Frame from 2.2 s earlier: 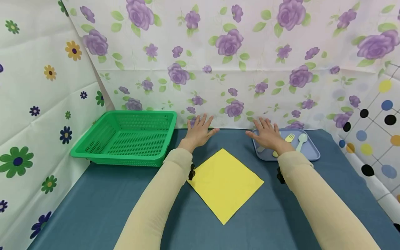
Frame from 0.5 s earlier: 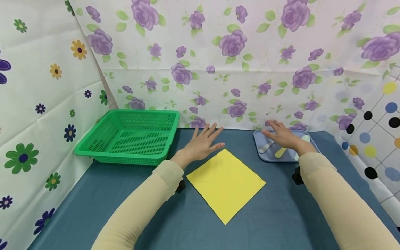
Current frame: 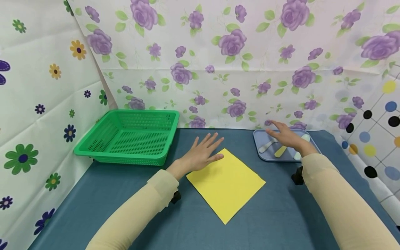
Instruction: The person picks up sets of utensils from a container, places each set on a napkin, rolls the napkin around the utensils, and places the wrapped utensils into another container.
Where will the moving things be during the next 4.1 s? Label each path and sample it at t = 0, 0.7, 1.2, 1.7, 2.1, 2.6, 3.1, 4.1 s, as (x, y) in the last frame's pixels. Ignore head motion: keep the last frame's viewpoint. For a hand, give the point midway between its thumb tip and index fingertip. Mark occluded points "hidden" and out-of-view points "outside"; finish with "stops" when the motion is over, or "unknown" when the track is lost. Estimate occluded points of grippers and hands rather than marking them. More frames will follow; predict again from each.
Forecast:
right hand: (264, 125) (265, 126) (265, 129) (266, 131) (268, 135) (265, 138) (263, 142) unknown

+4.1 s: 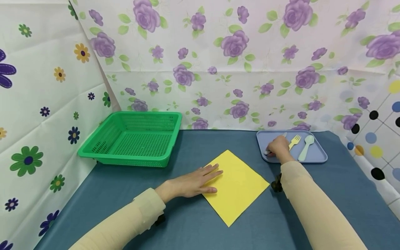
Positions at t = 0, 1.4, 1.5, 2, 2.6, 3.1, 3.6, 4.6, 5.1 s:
gray plastic knife: hidden (279, 141) (279, 141) (278, 140) (279, 140) (278, 141) (275, 140) (258, 145) (250, 148)

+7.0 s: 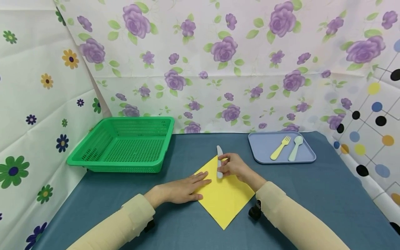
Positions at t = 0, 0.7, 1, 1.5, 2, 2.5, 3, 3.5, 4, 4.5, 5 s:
gray plastic knife: (220, 162) (217, 164) stops
right hand: (215, 163) (212, 165) (211, 166) (210, 167) (210, 168) (210, 169) (211, 169) (210, 170) (213, 166) (218, 160) (226, 155)

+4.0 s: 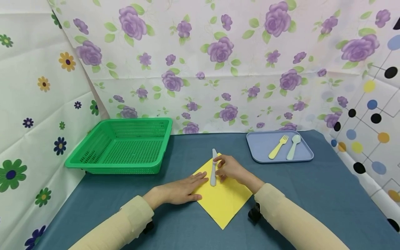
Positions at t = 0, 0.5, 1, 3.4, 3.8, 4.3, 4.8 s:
right hand: (212, 166) (217, 160) (224, 155) (265, 138) (271, 136) (277, 135) (279, 138)

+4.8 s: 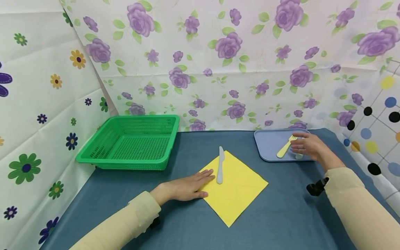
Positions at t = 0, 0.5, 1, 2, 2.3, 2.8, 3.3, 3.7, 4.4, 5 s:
yellow plastic fork: (287, 146) (287, 146) (287, 146) (286, 145) (285, 145) (286, 144) (285, 143) (281, 141) (271, 143) (260, 145)
right hand: (288, 136) (286, 140) (282, 142) (279, 146) (279, 145) (280, 145) (279, 143) (276, 142) (266, 142) (256, 144)

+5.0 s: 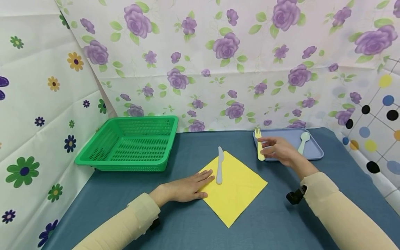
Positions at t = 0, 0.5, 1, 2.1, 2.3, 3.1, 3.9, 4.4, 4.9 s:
yellow plastic fork: (259, 144) (254, 147) (250, 149) (243, 154) (242, 155) (236, 158) (230, 161) (228, 162) (227, 166)
right hand: (255, 144) (250, 147) (245, 149) (240, 154) (239, 155) (233, 158) (226, 161) (225, 163) (224, 166)

